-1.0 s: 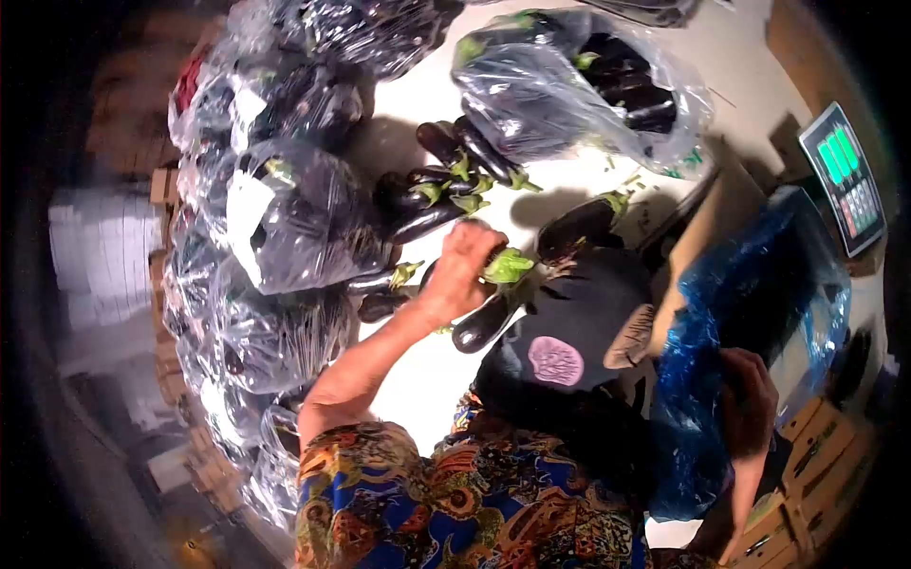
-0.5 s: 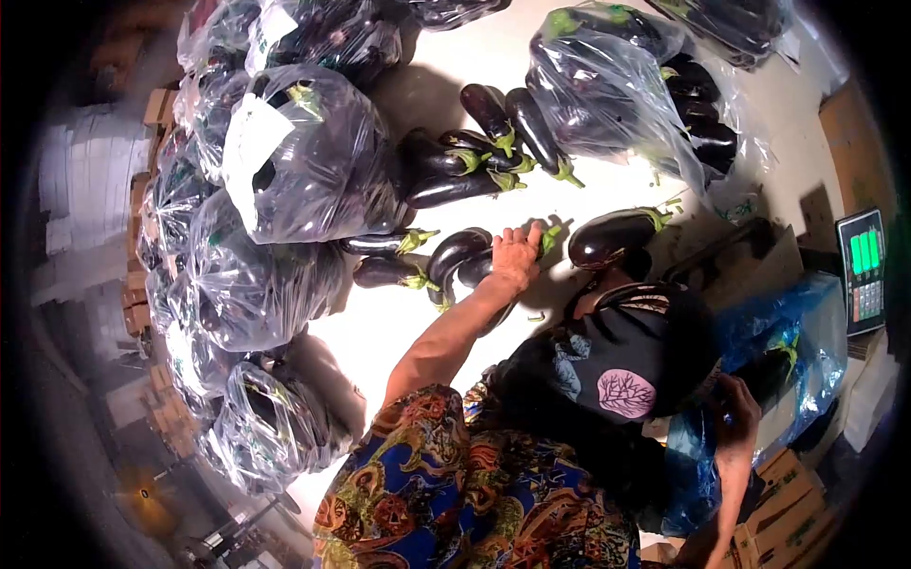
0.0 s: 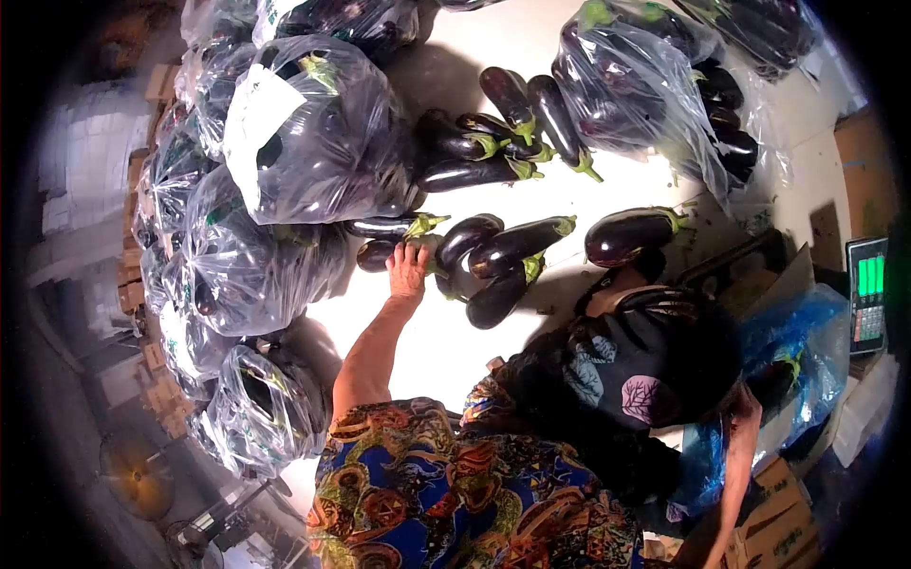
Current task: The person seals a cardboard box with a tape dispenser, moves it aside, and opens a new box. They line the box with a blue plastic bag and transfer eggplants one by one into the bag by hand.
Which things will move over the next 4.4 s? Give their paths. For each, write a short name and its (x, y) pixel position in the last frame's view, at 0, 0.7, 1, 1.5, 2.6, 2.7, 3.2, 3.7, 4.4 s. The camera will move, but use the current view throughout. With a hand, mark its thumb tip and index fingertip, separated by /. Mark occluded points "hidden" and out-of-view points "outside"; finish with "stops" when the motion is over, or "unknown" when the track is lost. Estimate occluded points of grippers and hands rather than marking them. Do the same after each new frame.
small purple eggplant: (387, 256) (418, 302) (429, 318) (429, 318) (429, 318) (429, 318) (429, 318) hidden hidden
curved dark eggplant: (464, 242) (469, 241) (437, 236) (440, 248) (473, 263) stops
open clear plastic bag of eggplants with green print: (652, 97) (652, 97) (652, 97) (652, 97) (701, 109) (713, 108) (691, 109) (709, 104) (709, 104)
large glossy dark eggplant: hidden hidden hidden hidden (776, 160) (776, 160) (776, 160) (747, 163) (784, 145)
left hand: (416, 270)/(423, 246) (463, 267)/(441, 246) (444, 257)/(419, 242) (451, 263)/(433, 237) (663, 201)/(654, 182) (700, 179)/(707, 163) (689, 215)/(691, 213) (698, 179)/(691, 161) (721, 142)/(713, 132)
right hand: (720, 401)/(727, 382) (722, 416)/(723, 403) (723, 425)/(723, 404) (725, 431)/(725, 408) (726, 418)/(731, 394) (724, 419)/(727, 395) (723, 419)/(723, 397) stops

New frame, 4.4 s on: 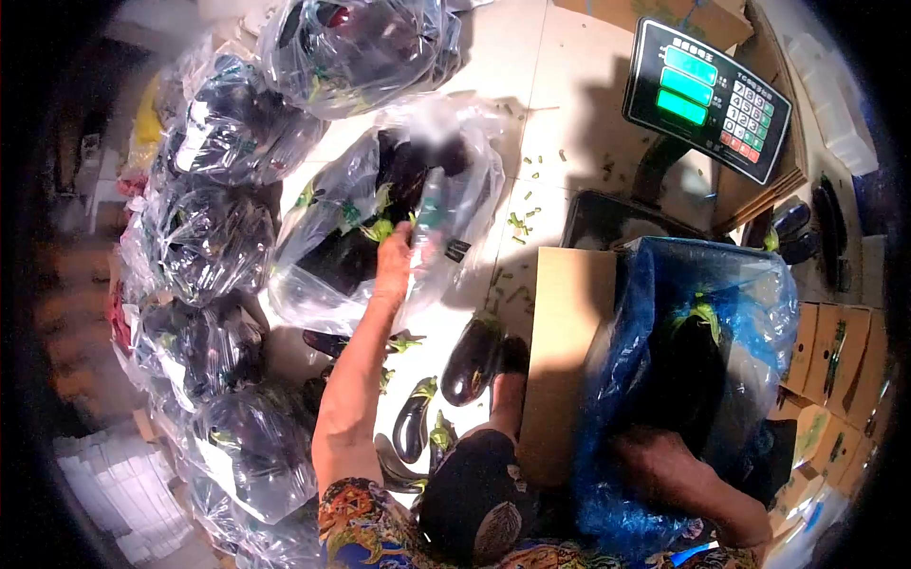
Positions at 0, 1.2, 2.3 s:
large glossy dark eggplant: (431, 192) (783, 434) (793, 365)
left hand: (427, 239)/(419, 235) (658, 448)/(643, 400) (647, 438)/(684, 410)
right hand: (629, 468)/(615, 451) (711, 456)/(718, 433) (724, 490)/(729, 462)

